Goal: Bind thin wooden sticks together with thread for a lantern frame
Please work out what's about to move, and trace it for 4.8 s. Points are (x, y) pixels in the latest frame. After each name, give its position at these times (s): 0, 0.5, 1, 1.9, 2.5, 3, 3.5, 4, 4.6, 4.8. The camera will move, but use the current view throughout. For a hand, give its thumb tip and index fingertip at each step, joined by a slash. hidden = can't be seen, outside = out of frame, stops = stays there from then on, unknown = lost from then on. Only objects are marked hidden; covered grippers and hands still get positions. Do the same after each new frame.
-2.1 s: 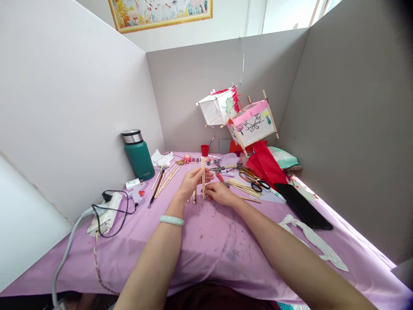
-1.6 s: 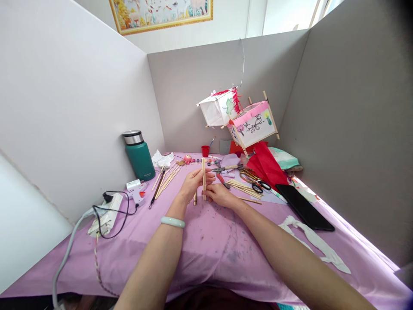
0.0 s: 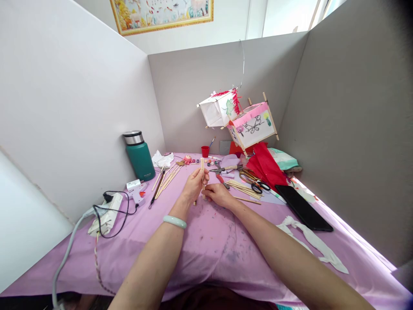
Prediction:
bundle of thin wooden sticks: (203, 177) (204, 178) (205, 178) (205, 178) (202, 178) (202, 177) (204, 181) (208, 184) (204, 183) (205, 184)
left hand: (206, 169)/(208, 172) (207, 171)/(210, 172) (207, 171)/(210, 173) (208, 171)/(212, 174) (206, 169)/(209, 173) (212, 173)/(208, 177) (210, 170)/(210, 177) (215, 175)/(218, 183) (210, 172)/(211, 179) (210, 172)/(211, 180)
right hand: (203, 192)/(206, 198) (203, 191)/(206, 198) (203, 192)/(206, 198) (216, 187)/(215, 189) (212, 174)/(213, 177) (213, 174)/(214, 177) (219, 172)/(215, 169) (219, 171)/(215, 165) (218, 175)/(220, 179) (221, 171)/(223, 175)

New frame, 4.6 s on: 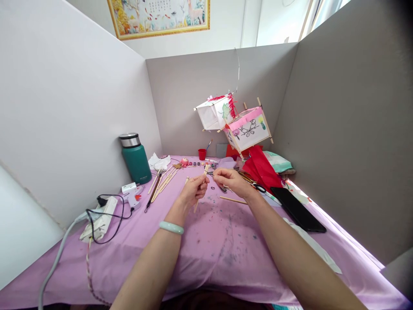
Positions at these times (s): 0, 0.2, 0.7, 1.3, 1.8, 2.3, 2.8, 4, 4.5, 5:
small black elastic band: (209, 173) (209, 172) (217, 177) (206, 173) (211, 175) (209, 174) (207, 173) hidden (209, 172) (203, 174)
left hand: (207, 175)/(208, 182) (207, 175)/(208, 182) (213, 184)/(212, 194) (205, 175)/(206, 182) (210, 179)/(210, 188) (211, 185)/(209, 194) (206, 175)/(206, 183) (209, 184)/(209, 193) (208, 173)/(210, 172) (212, 177)/(210, 176)
right hand: (215, 178)/(216, 182) (218, 173)/(219, 178) (217, 174)/(220, 179) (210, 176)/(211, 180) (214, 176)/(221, 181) (214, 176)/(217, 181) (209, 177)/(210, 180) (212, 180)/(211, 182) (215, 172)/(213, 173) (212, 177)/(212, 179)

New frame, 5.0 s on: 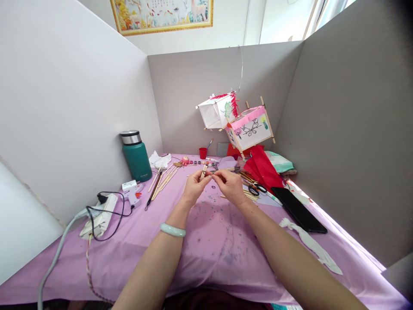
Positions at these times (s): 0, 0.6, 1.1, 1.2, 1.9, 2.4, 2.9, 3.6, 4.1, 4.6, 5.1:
left hand: (213, 176)/(212, 175) (209, 175)/(207, 178) (207, 171)/(211, 172) (209, 173)/(213, 174) (209, 172)/(211, 175) (205, 171)/(209, 166) (205, 171)/(210, 168) (208, 172)/(210, 171) unknown
right hand: (213, 176)/(213, 178) (213, 177)/(213, 179) (200, 196)/(203, 198) (199, 198)/(203, 202) (198, 200)/(201, 206) (194, 202)/(203, 207) stops

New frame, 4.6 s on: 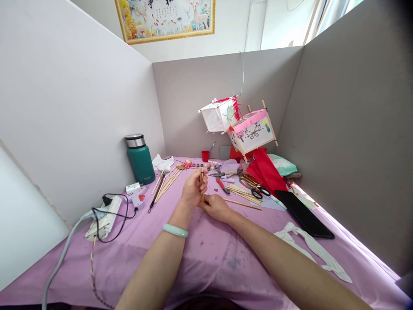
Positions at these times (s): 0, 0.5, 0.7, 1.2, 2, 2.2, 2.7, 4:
bundle of thin wooden sticks: (203, 189) (202, 190) (203, 189) (203, 190) (198, 181) (200, 185) (201, 185) (197, 192)
left hand: (201, 171)/(206, 172) (202, 174)/(205, 173) (204, 173)/(208, 172) (205, 174)/(204, 175) (194, 166)/(197, 165) (201, 169)/(204, 168) (206, 173)/(207, 173) (207, 184)/(205, 190)
right hand: (197, 203)/(202, 208) (197, 203)/(203, 209) (198, 203)/(203, 209) (197, 204)/(203, 209) (205, 191)/(205, 196) (217, 184)/(216, 187) (218, 186)/(217, 188) (210, 154)/(208, 155)

